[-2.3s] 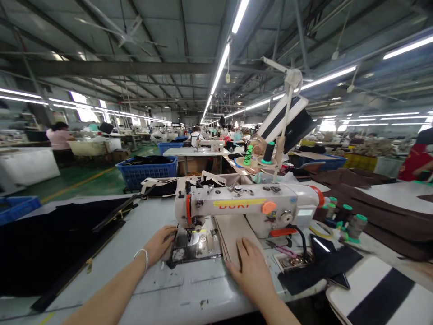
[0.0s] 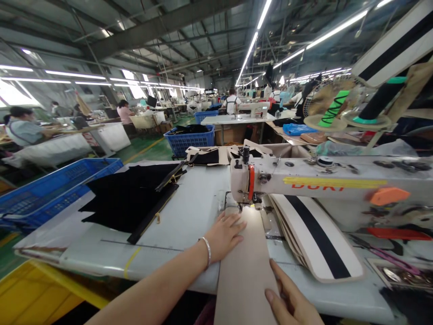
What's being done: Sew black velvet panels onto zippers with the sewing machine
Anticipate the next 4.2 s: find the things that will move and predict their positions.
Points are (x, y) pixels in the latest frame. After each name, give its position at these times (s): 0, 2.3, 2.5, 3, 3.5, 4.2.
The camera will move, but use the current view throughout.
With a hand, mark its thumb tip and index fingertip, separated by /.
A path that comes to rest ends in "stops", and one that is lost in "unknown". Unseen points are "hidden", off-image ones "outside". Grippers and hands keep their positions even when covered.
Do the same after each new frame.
beige fabric panel: (244, 266) (245, 241) (256, 266) (261, 276) stops
black velvet panel with zipper: (134, 196) hidden (211, 262) (216, 278) (219, 271) (215, 270)
right hand: (270, 290)/(269, 261) (246, 232)/(243, 222) (249, 231)/(242, 220) (249, 231)/(243, 217) (245, 232)/(243, 215) (244, 231)/(242, 216)

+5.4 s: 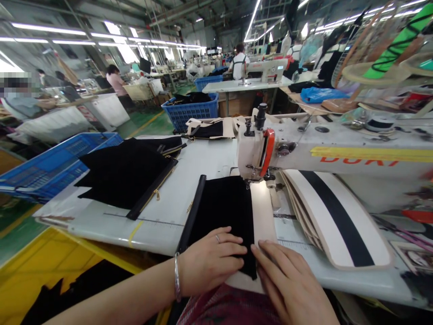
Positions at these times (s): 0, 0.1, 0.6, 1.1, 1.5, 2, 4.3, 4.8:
beige fabric panel: (262, 230) (262, 229) (261, 225) (261, 225) (261, 221) (261, 203) (240, 183) (238, 182)
black velvet panel with zipper: (220, 218) (220, 215) (220, 207) (221, 206) (220, 204) (222, 191) hidden hidden
left hand: (236, 271)/(246, 268) (235, 262)/(246, 260) (237, 255)/(251, 253) (239, 257)/(251, 254) (238, 256)/(250, 255) (241, 236)/(249, 235) unknown
right hand: (266, 276)/(253, 249) (265, 273)/(253, 247) (285, 261)/(276, 239) (273, 248)/(263, 233) (263, 258)/(253, 243) (265, 248)/(252, 232) (254, 205)/(253, 192) (256, 203)/(251, 189)

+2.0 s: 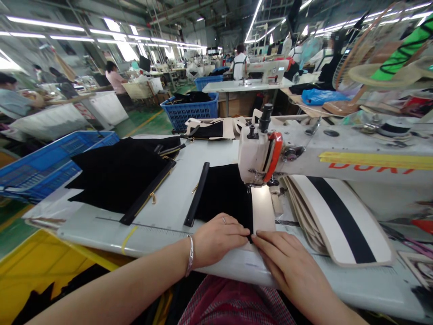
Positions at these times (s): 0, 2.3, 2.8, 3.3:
beige fabric panel: (262, 209) (241, 187) (239, 186) (219, 157)
black velvet panel with zipper: (222, 195) hidden hidden (213, 144)
right hand: (266, 257)/(253, 240) (254, 210)/(254, 196) stops

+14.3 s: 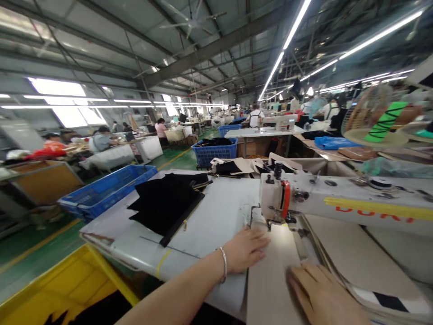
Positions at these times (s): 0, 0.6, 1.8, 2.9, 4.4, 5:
beige fabric panel: (274, 275) (270, 267) (295, 293) (296, 299) (288, 268) (285, 250)
black velvet panel with zipper: (166, 204) (165, 193) (244, 280) (247, 278) (243, 250) (244, 228)
left hand: (261, 252)/(267, 238) (181, 211)/(187, 204) (263, 231)/(263, 233) (266, 242)/(271, 236) (275, 321)/(281, 307) (269, 281)/(276, 280)
right hand: (293, 282)/(289, 283) (278, 269)/(274, 248) (275, 257)/(271, 237) (276, 255)/(272, 238) unknown

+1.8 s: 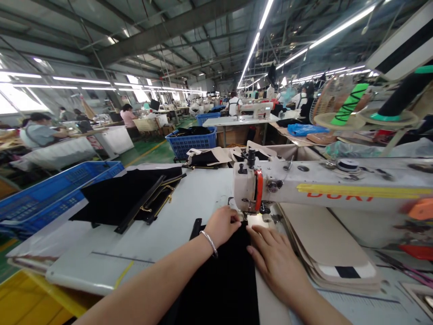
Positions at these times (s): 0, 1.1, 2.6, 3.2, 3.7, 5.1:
beige fabric panel: (271, 284) (271, 289) (263, 261) (261, 241) (258, 225) (243, 217)
black velvet panel with zipper: (220, 280) (222, 280) (216, 250) (219, 224) (219, 204) (218, 189)
left hand: (240, 223)/(240, 225) (243, 234)/(248, 227) (250, 324)/(256, 306) (245, 278)/(252, 274) (241, 243)/(249, 239) (240, 218)/(243, 216)

